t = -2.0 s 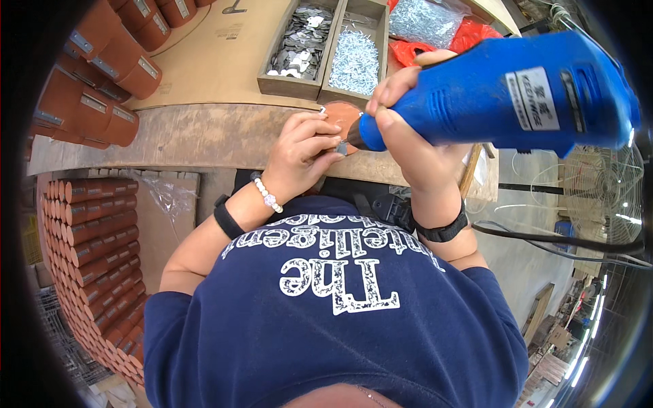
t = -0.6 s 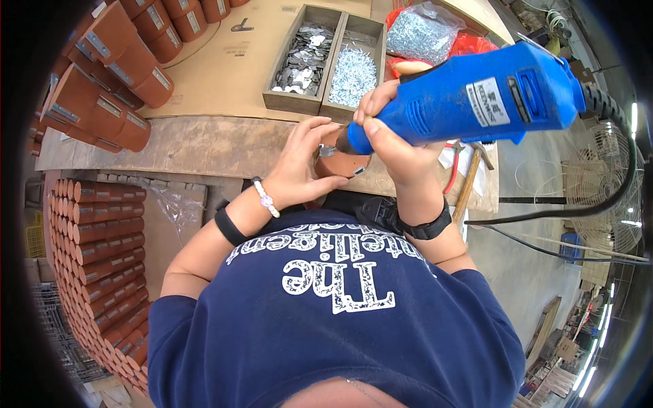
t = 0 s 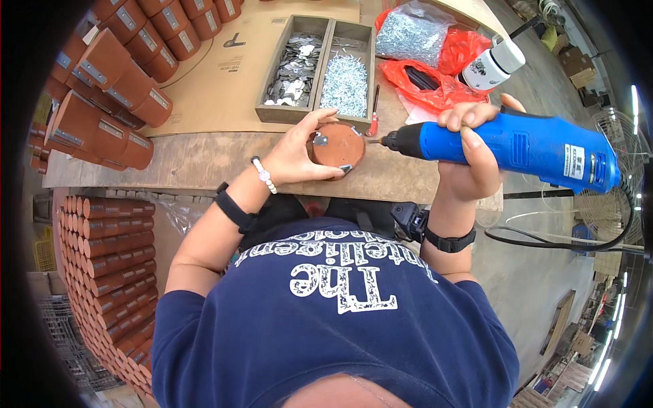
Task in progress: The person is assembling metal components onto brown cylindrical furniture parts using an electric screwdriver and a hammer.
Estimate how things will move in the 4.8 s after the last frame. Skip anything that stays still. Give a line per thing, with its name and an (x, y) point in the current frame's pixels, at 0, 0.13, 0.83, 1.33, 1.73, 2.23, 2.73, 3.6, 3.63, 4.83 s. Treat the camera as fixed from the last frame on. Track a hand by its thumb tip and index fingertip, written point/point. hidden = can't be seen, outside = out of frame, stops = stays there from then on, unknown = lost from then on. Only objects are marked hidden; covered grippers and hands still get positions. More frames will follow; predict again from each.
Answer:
blue electric screwdriver: (505, 146) (513, 156) (516, 170) (519, 165) (506, 157) (498, 158) (495, 152) (498, 152) (499, 152) (512, 167)
small silver screw: hidden hidden hidden (357, 106) (345, 144) (340, 151) (346, 158) hidden hidden (366, 152)
left hand: (338, 174)/(335, 110) (329, 171)/(341, 104) (337, 97)/(335, 92) (348, 111)/(354, 106) (339, 152)/(336, 147) (343, 159)/(342, 148) (349, 163)/(354, 156) (353, 143)/(365, 119) (352, 141)/(367, 111) (340, 154)/(339, 151)
right hand: (473, 137)/(508, 91) (484, 148)/(519, 104) (495, 164)/(524, 121) (518, 163)/(546, 120) (501, 159)/(532, 103) (489, 164)/(519, 98) (490, 157)/(512, 97) (489, 159)/(520, 103) (492, 157)/(521, 104) (507, 165)/(536, 118)

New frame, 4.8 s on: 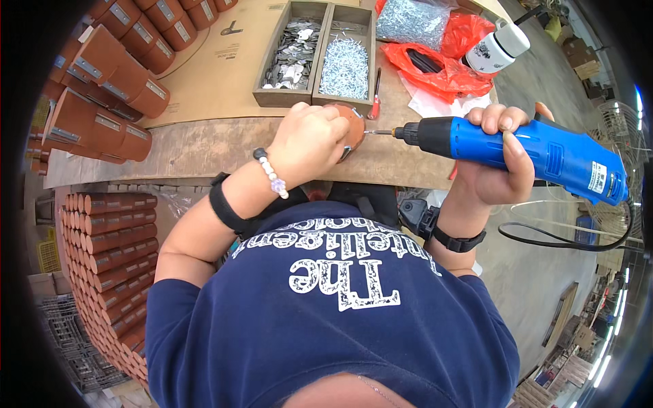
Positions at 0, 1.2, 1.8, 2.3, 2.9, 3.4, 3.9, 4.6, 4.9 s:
blue electric screwdriver: (520, 149) (514, 148) (511, 143) (509, 140) (505, 140) (494, 135) (478, 126) (481, 100) (469, 76)
small silver screw: (368, 133) (353, 143) (362, 141) (362, 139) (360, 141) (350, 138) hidden hidden hidden
left hand: (341, 137)/(340, 133) (359, 153)/(364, 139) (336, 159)/(349, 140) (334, 150)/(336, 145) (345, 155)/(345, 139) (343, 154)/(340, 141) (346, 157)/(339, 145) stops
right hand: (516, 147)/(544, 100) (506, 148)/(539, 84) (507, 145)/(528, 88) (504, 142)/(526, 87) (501, 142)/(524, 89) (476, 133)/(505, 79) (426, 121)/(467, 66) (377, 115)/(419, 56) (370, 105)/(400, 49)

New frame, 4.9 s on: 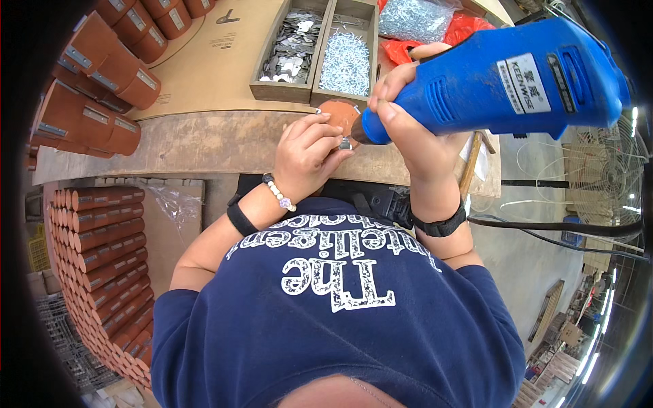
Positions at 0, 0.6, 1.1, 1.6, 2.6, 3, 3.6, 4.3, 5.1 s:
blue electric screwdriver: (485, 87) (483, 88) (481, 82) (474, 74) (484, 109) (518, 149) (512, 149) (508, 144) (520, 164)
small metal plate: hidden hidden hidden (323, 112) (323, 110) (323, 114) (320, 109) (319, 110) (343, 106)
small metal plate: (345, 144) (345, 145) (345, 146) (343, 147) (340, 147) (341, 145) (325, 139) (327, 140) (315, 121)
left hand: (345, 153)/(336, 145) (344, 153)/(335, 146) (344, 154)/(335, 147) (343, 155)/(336, 146) (336, 157)/(339, 136) (340, 147)/(329, 92) (327, 159)/(321, 101) (336, 158)/(314, 101) (306, 132)/(364, 79)
right hand: (380, 106)/(417, 52) (379, 107)/(416, 54) (376, 103)/(400, 59) (385, 101)/(407, 46) (430, 108)/(461, 59) (492, 143)/(529, 95) (488, 142)/(522, 101) (483, 139)/(514, 97) (494, 158)/(526, 116)

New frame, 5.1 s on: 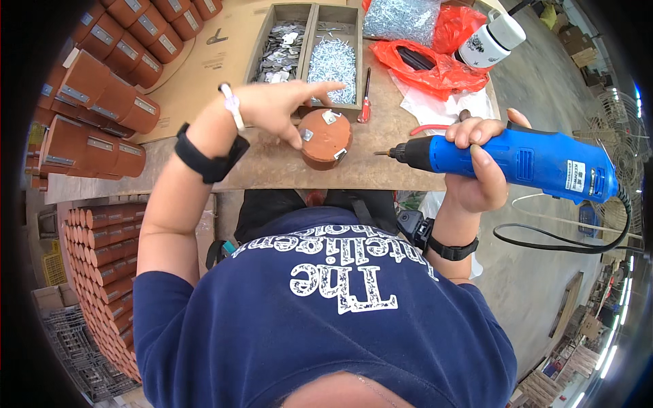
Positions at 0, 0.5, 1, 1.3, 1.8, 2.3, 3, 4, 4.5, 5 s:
blue electric screwdriver: (512, 160) (514, 165) (516, 170) (515, 168) (502, 168) (491, 170) (493, 176) (503, 171) (505, 173) (499, 168)
small metal plate: (308, 135) (308, 135) (308, 135) (308, 135) hidden hidden (307, 135) (301, 123) (301, 123) hidden
small silver screw: hidden hidden hidden hidden (333, 124) (334, 154) (335, 175) (354, 163) (354, 165) (345, 164)
left hand: (295, 146)/(347, 86) (328, 83)/(325, 76) (324, 86)/(322, 79) (330, 68)/(326, 62) (324, 131)/(331, 117) (325, 155)/(333, 152) (327, 161)/(324, 125) (284, 74)/(283, 66) (281, 71)/(283, 65) (302, 134)/(306, 128)
right hand: (482, 157)/(516, 105) (490, 162)/(521, 112) (487, 164)/(523, 116) (488, 164)/(521, 112) (507, 170)/(540, 115) (498, 182)/(532, 110) (504, 193)/(545, 114) (513, 185)/(544, 117) (517, 184)/(542, 120) (514, 177)/(538, 113)

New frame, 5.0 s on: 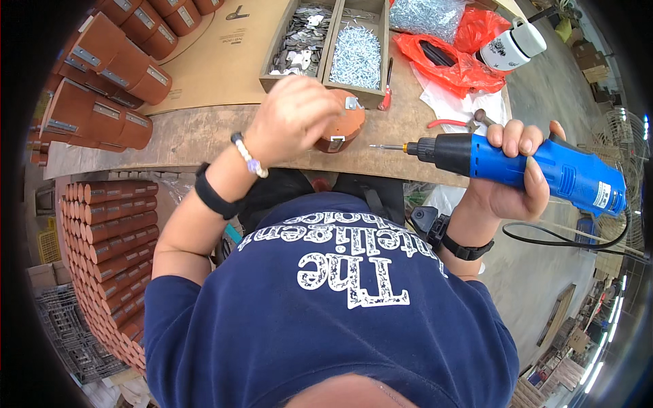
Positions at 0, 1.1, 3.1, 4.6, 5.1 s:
blue electric screwdriver: (522, 165) hidden (477, 73) stops
left hand: (326, 114)/(332, 108) (335, 142)/(336, 126) unknown

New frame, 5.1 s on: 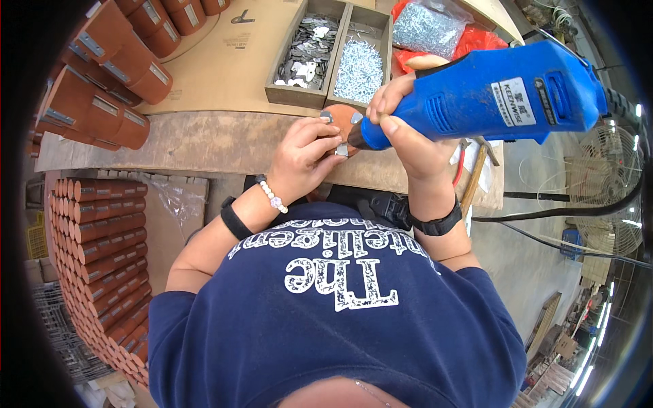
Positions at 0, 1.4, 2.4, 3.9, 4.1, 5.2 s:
blue electric screwdriver: (474, 99) (441, 108) (423, 108) stops
wooden-handled claw hammer: (474, 173) (474, 173) (474, 173) (531, 156) (409, 138) (407, 144)
left hand: (337, 157)/(338, 140) (335, 156)/(338, 136) (345, 159)/(349, 111) (351, 162)/(324, 100) (352, 161)/(327, 101) (352, 160)/(330, 103)
right hand: (383, 119)/(411, 59) (430, 102)/(441, 103) (407, 133)/(408, 119) (478, 214)/(497, 195) (413, 200)/(424, 187) (411, 199)/(419, 190)

